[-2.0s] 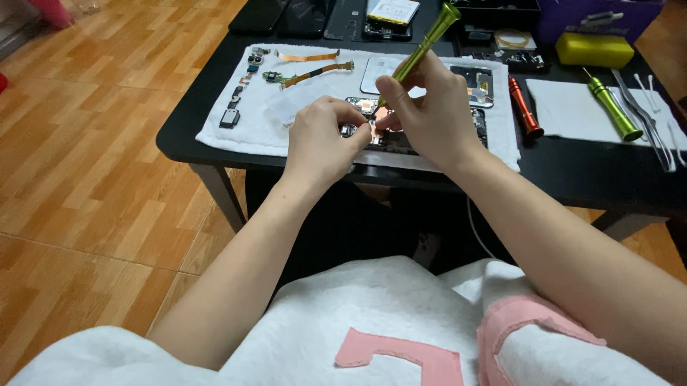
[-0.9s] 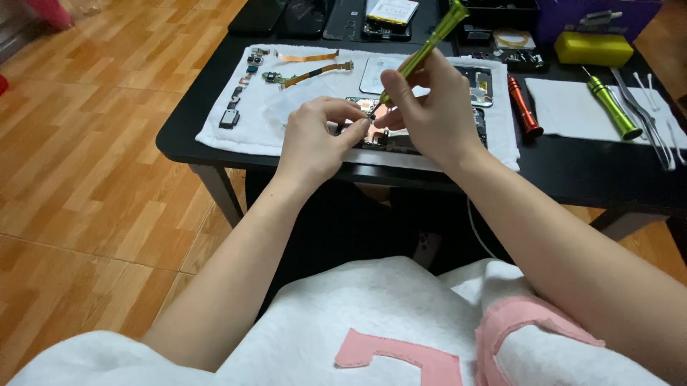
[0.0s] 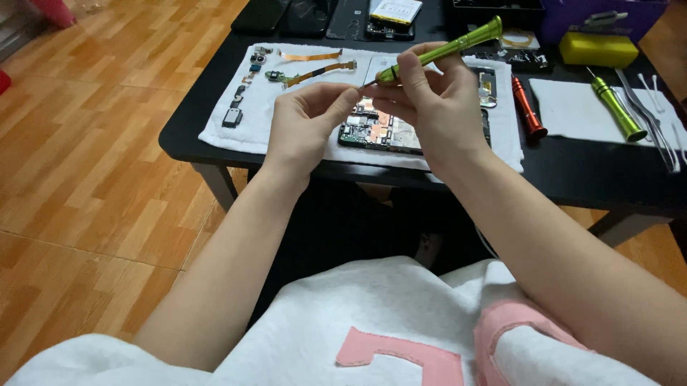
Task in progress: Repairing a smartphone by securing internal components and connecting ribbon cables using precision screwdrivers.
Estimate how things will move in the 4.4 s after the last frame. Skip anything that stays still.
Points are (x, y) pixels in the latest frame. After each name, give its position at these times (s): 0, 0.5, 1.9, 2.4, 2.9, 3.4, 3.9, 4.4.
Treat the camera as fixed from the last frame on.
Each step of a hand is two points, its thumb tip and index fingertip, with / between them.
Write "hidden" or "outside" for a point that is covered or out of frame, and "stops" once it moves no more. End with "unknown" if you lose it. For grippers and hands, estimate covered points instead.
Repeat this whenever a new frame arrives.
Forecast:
green precision screwdriver: (438, 53) (439, 55) hidden (567, 106) stops
red precision screwdriver: (527, 107) (527, 107) outside (445, 39) (430, 50) (425, 40) (425, 50) (433, 43)
left hand: (359, 94)/(363, 91) (347, 77)/(351, 75) (356, 92)/(361, 82) (354, 96)/(359, 88) (344, 92)/(352, 83) (345, 94)/(351, 84) (357, 108)/(364, 96) (356, 95)/(356, 92)
right hand: (404, 54)/(402, 60) (397, 62)/(394, 58) (525, 31)/outside (461, 12)/(407, 48) (437, 27)/(393, 57) (391, 40)/(384, 59) (411, 37)/(398, 72) (412, 34)/(404, 62)

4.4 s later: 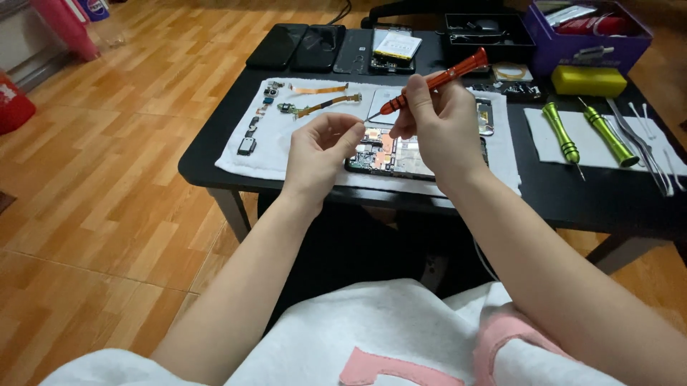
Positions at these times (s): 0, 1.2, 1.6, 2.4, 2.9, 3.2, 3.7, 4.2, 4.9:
red precision screwdriver: (433, 81) (446, 66) (436, 70) (394, 90) (393, 92) (395, 93) (399, 95) (395, 96) (383, 93)
left hand: (363, 126)/(363, 123) (368, 99)/(371, 102) (373, 121)/(375, 123) (358, 158)/(378, 156) (357, 154)/(375, 157) (364, 154)/(378, 156) (363, 153)/(374, 155) (364, 154)/(367, 139) (387, 144)/(378, 116)
right hand: (413, 74)/(406, 97) (414, 60)/(416, 72) (406, 76)/(409, 80) (377, 112)/(384, 114) (374, 117)/(380, 118) (377, 118)/(382, 118) (382, 119)/(386, 118) (379, 120)/(384, 119) (363, 128)/(384, 126)

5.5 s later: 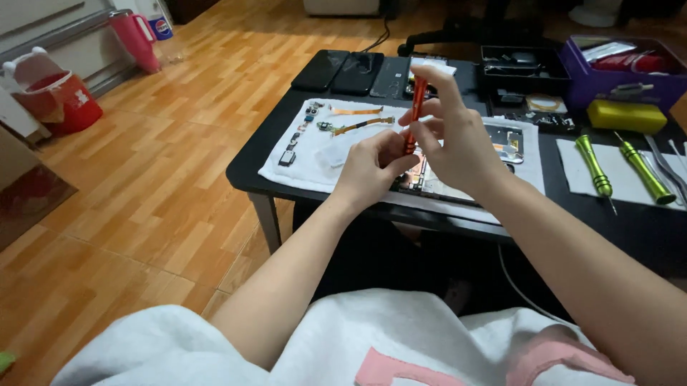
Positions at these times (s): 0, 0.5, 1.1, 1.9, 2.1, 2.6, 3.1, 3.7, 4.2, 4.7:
red precision screwdriver: (415, 114) (410, 119) (403, 122) (397, 125) (402, 123) (406, 121) (404, 121) (410, 122) stops
left hand: (417, 160)/(404, 160) (414, 166)/(415, 157) (386, 162)/(414, 138) (388, 157)/(412, 147) (389, 158)/(410, 150) (386, 161)/(408, 151) (390, 155)/(397, 160) (390, 156)/(412, 145) (379, 159)/(404, 138) (382, 156)/(399, 132)
right hand: (415, 127)/(413, 71) (404, 142)/(403, 77) (407, 146)/(393, 84) (399, 151)/(385, 87) (389, 150)/(393, 82) (404, 150)/(400, 81) (407, 147)/(401, 80) (413, 147)/(408, 79) (411, 147)/(405, 78) (395, 147)/(408, 80)

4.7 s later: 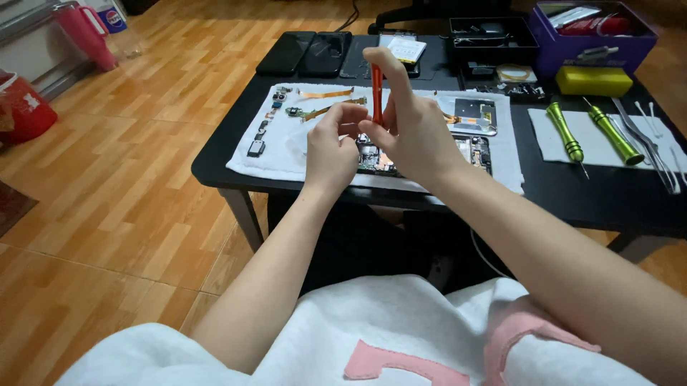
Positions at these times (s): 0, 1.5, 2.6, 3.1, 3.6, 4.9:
red precision screwdriver: (377, 101) (516, 105) (515, 106) (524, 107) (535, 103) (541, 105)
small green circuit board: (296, 113) (296, 113) (298, 105) (378, 91) (478, 150) (491, 156)
left hand: (352, 138)/(367, 112) (350, 118)/(368, 106) (299, 114)/(294, 105) (354, 96)/(367, 78) (462, 144)/(481, 146) (473, 146)/(491, 137)
right hand: (364, 128)/(369, 54) (500, 106)/(493, 97) (496, 108)/(489, 101) (530, 104)/(520, 97) (524, 108)/(540, 99) (530, 107)/(545, 98)

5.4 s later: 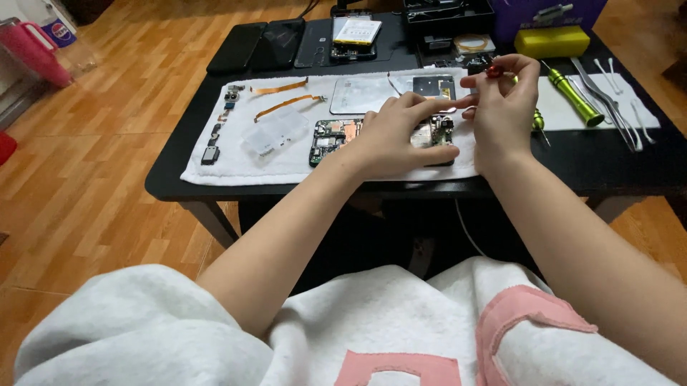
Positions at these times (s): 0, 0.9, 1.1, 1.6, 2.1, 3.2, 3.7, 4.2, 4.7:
red precision screwdriver: (495, 72) (496, 72) (496, 72) (496, 72) (497, 72) (507, 65) (504, 81) (481, 93) (486, 88)
left hand: (454, 153)/(466, 104) (457, 162)/(447, 119) (457, 162)/(445, 119) (453, 157)/(441, 120) (454, 161)/(445, 121) (440, 144)/(446, 119) (440, 147)/(440, 115) (438, 153)/(432, 106) (441, 155)/(434, 112)
right hand: (485, 74)/(496, 64) (486, 76)/(498, 64) (484, 77)/(499, 64) (484, 77)/(498, 65) (485, 77)/(497, 66) (493, 69)/(494, 63) (512, 56)/(499, 76) (475, 83)/(471, 90) (487, 75)/(477, 87)

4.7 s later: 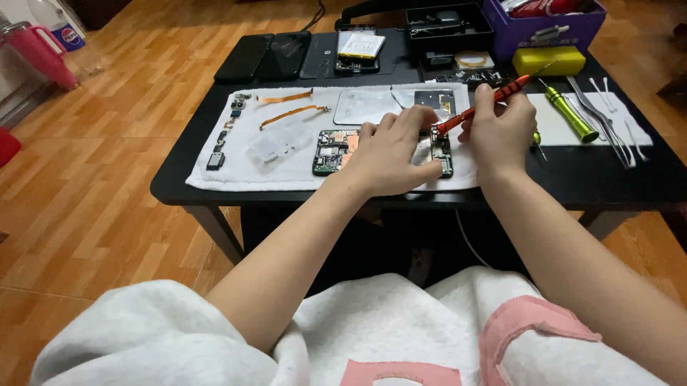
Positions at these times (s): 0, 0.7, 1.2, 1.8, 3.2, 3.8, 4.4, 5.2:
left hand: (440, 167)/(434, 125) (441, 168)/(434, 122) (437, 172)/(439, 125) (443, 167)/(433, 130) (441, 163)/(437, 144) (443, 164)/(438, 142) (443, 162)/(435, 143) (443, 152)/(434, 145)

